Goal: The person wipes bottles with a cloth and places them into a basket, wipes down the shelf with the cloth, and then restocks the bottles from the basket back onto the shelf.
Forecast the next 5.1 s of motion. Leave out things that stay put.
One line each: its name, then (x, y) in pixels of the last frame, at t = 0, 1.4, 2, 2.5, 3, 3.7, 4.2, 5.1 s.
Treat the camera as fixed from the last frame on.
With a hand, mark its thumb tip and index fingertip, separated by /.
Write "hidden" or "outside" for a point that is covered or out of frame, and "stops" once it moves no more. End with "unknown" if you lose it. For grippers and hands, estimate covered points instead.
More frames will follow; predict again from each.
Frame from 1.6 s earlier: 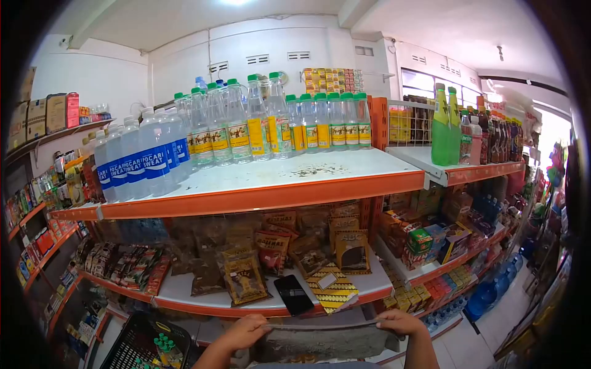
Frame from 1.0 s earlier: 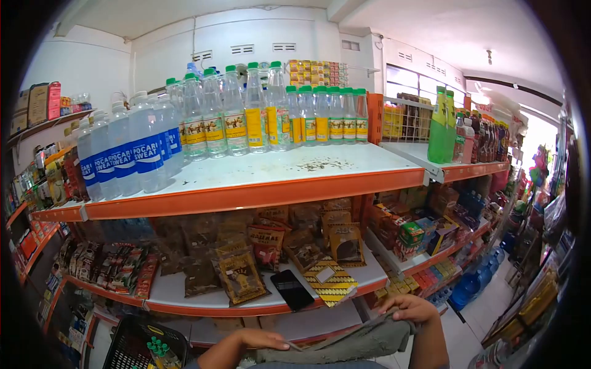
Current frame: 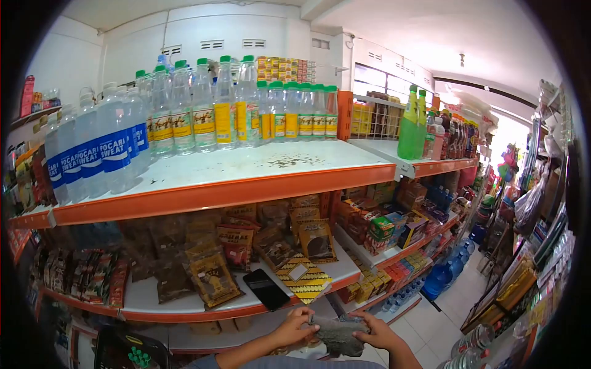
grey cleaning cloth: (340, 335) (366, 171) (300, 188) (337, 187) (280, 194) (246, 213) (113, 243) (311, 186)
left hand: (317, 330)/(316, 325) (205, 184)/(185, 151) (204, 187)/(184, 153) (201, 189)/(185, 158) (200, 190)/(188, 163) (157, 210)/(144, 186) (157, 212)/(134, 184) (151, 198)/(145, 191)
right hand: (351, 335)/(351, 318) (323, 146)/(324, 141) (265, 158)/(259, 152) (302, 156)/(305, 148) (249, 160)/(249, 153) (217, 162)/(224, 154) (147, 184)/(146, 176) (275, 154)/(268, 147)

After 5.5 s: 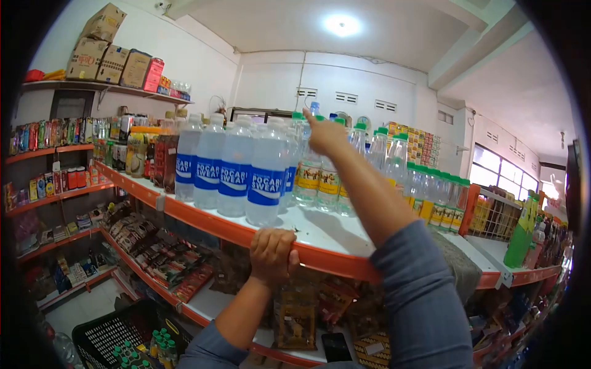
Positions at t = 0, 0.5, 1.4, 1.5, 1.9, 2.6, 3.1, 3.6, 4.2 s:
right hand: (319, 137)/(307, 110) (309, 140)/(305, 114) (347, 163)/(362, 133) (350, 164)/(365, 133) (370, 169)/(387, 139) (446, 158)/(449, 122) (409, 207)/(415, 173) (423, 212)/(436, 181) (440, 215)/(458, 187)

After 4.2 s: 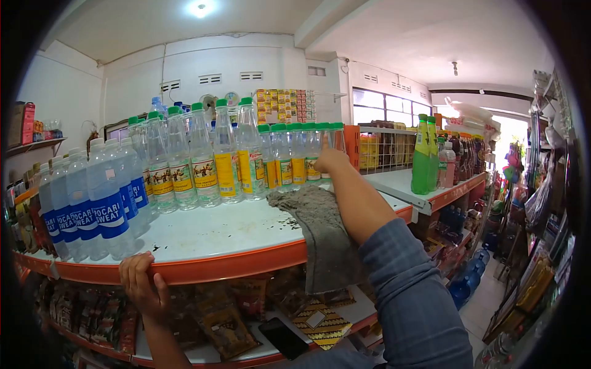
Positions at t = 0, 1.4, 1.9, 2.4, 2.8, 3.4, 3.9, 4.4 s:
right hand: (316, 168)/(329, 133) (247, 120)/(256, 118) (238, 140)/(264, 120) (240, 149)/(265, 126) (239, 157)/(265, 129) (250, 161)/(265, 142) (239, 155)/(264, 140) (239, 155)/(263, 132)

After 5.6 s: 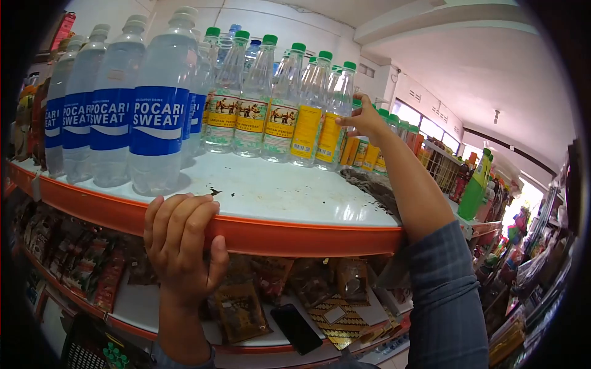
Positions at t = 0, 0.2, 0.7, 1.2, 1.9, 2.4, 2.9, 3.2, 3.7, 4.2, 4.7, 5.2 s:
grey cleaning cloth: (374, 189) (374, 189) (374, 189) (374, 189) (349, 229) (315, 274) (459, 244) (441, 246) (438, 226) (427, 214) (460, 247) (448, 270)
left hand: (218, 236)/(211, 207) (219, 236)/(212, 208) (219, 236)/(212, 207) (221, 235)/(213, 206) (221, 240)/(213, 210) (210, 240)/(207, 204) (217, 237)/(213, 208) (215, 234)/(211, 210) (213, 228)/(208, 207) (216, 232)/(199, 203) (214, 228)/(211, 204) (217, 232)/(211, 206)

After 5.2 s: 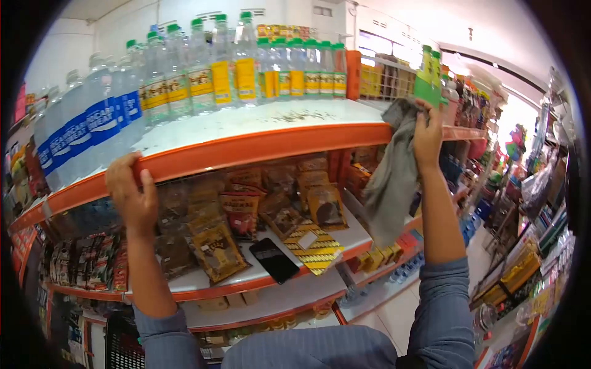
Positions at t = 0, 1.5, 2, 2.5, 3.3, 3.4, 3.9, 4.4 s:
grey cleaning cloth: (392, 171) (240, 218) (425, 169) (437, 229) (417, 182) (400, 177) (470, 168) (374, 213)
left hand: (141, 171)/(135, 156) (248, 344)/(255, 335) (297, 210)/(307, 193) (303, 150)/(309, 132) (303, 151)/(309, 134) (303, 152)/(308, 135) (306, 150)/(310, 136) (291, 175)/(291, 139)
right hand: (419, 112)/(416, 102) (242, 173)/(228, 169) (404, 156)/(401, 143) (424, 213)/(424, 203) (353, 138)/(341, 115) (341, 142)/(331, 131) (411, 136)/(407, 130) (307, 139)/(304, 133)

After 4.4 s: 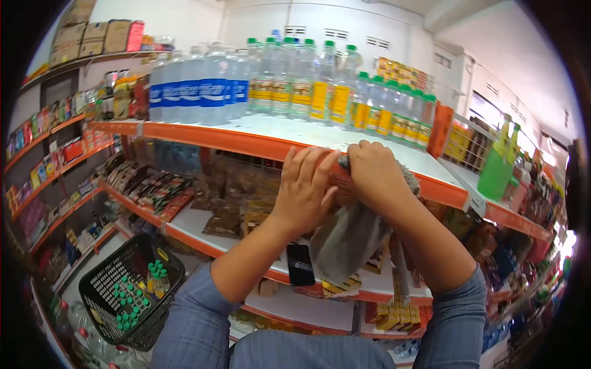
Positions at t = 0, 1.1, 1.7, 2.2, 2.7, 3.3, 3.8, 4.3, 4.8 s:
grey cleaning cloth: (351, 226) (140, 166) (230, 160) (435, 215) (473, 267) (413, 275) (374, 269) hidden hidden
left hand: (330, 188)/(336, 158) (136, 289)/(120, 272) (188, 279)/(180, 257) (284, 288)/(287, 266) (343, 299)/(350, 277) (340, 324)/(342, 316) (331, 356)/(350, 341) outside outside
right hand: (356, 166)/(357, 162) (128, 126)/(130, 123) (223, 159)/(217, 150) (440, 206)/(437, 196) (498, 234)/(499, 217) (438, 245)/(436, 235) (392, 248)/(394, 241) (250, 321)/(248, 319) (216, 332)/(220, 333)

